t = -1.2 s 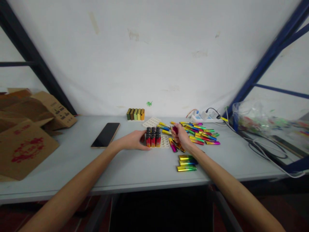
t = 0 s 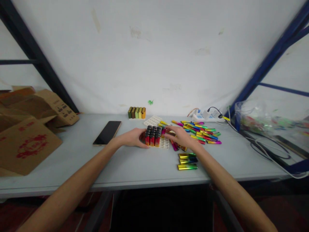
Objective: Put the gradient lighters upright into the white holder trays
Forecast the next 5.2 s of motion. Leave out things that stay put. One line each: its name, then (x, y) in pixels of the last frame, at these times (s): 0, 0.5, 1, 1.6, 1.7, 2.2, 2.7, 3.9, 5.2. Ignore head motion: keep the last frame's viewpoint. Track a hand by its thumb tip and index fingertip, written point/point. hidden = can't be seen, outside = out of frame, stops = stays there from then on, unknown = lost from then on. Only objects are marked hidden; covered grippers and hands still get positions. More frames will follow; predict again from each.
green-gold gradient lighter: (187, 156) (188, 155) (182, 135) (172, 127) (171, 128) (174, 130) (171, 127) (163, 135) (163, 135)
green-gold gradient lighter: (187, 167) (187, 167) (187, 167) (187, 167) (187, 167) (187, 167) (187, 167) (187, 167) (173, 123)
right hand: (165, 135)/(165, 133) (191, 157)/(188, 154) (184, 138)/(182, 135) (172, 120)/(167, 124) (171, 121)/(166, 126) (168, 127)/(174, 135) (168, 125)/(169, 131) (169, 147)/(173, 146) (171, 123)/(171, 124)

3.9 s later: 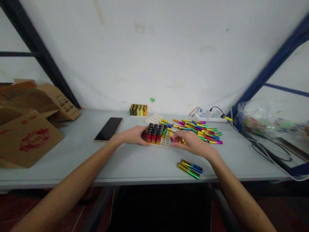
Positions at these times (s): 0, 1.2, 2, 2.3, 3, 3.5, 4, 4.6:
green-gold gradient lighter: (189, 171) (175, 121) (178, 125) (178, 127) (171, 126) (165, 133) stops
blue-gold gradient lighter: (192, 166) (192, 166) (192, 166) (192, 166) (192, 166) (192, 166) (192, 166) (185, 150)
right hand: (170, 145)/(174, 144) (172, 121)/(172, 122) (172, 121)/(175, 129) (172, 123)/(177, 132) (169, 126)/(174, 131) (165, 134)/(170, 136) (174, 131)/(178, 135) (180, 144)/(180, 141)

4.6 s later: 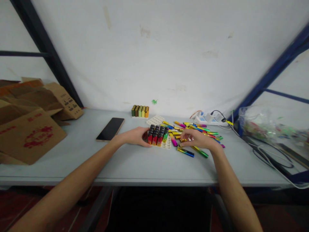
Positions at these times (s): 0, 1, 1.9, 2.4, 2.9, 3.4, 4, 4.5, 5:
blue-gold gradient lighter: (186, 152) (186, 128) (187, 126) (186, 128) (177, 129) (168, 135) (165, 138) stops
right hand: (181, 147)/(182, 143) (183, 128)/(178, 124) (181, 125)/(186, 132) (183, 128)/(186, 135) (175, 130)/(177, 134) (169, 139)/(170, 138) (164, 139)/(169, 140) (185, 133)/(185, 131) (197, 133)/(196, 131)

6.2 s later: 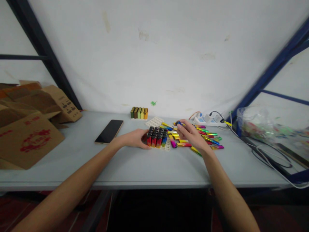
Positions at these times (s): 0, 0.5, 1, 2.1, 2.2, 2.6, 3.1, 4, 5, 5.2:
blue-gold gradient lighter: (180, 124) (181, 130) (174, 127) (165, 141) (163, 143) stops
right hand: (178, 126)/(177, 129) (175, 129)/(180, 136) (172, 128)/(173, 133) (164, 145)/(169, 143) (170, 142)/(174, 141) (191, 126)/(188, 122) (188, 131)/(187, 130) (180, 129)/(178, 126) (176, 129)/(179, 135) (175, 128)/(181, 132)

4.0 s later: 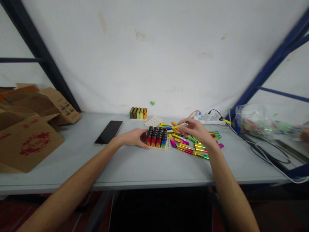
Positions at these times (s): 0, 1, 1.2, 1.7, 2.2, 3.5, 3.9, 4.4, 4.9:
gold gradient lighter: (181, 126) (178, 128) (178, 126) (179, 128) (179, 129) (169, 134) stops
right hand: (179, 128)/(178, 125) (175, 128)/(178, 134) (174, 127)/(180, 132) (177, 120)/(181, 134) (177, 122)/(181, 134) (170, 136)/(169, 135) (170, 139)/(170, 134) (177, 127)/(175, 125) (179, 124)/(178, 124)

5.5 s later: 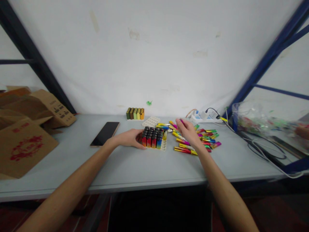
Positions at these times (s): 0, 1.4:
pink-gold gradient lighter: (183, 123) (167, 134)
right hand: (176, 120)/(181, 128) (166, 136)/(169, 135)

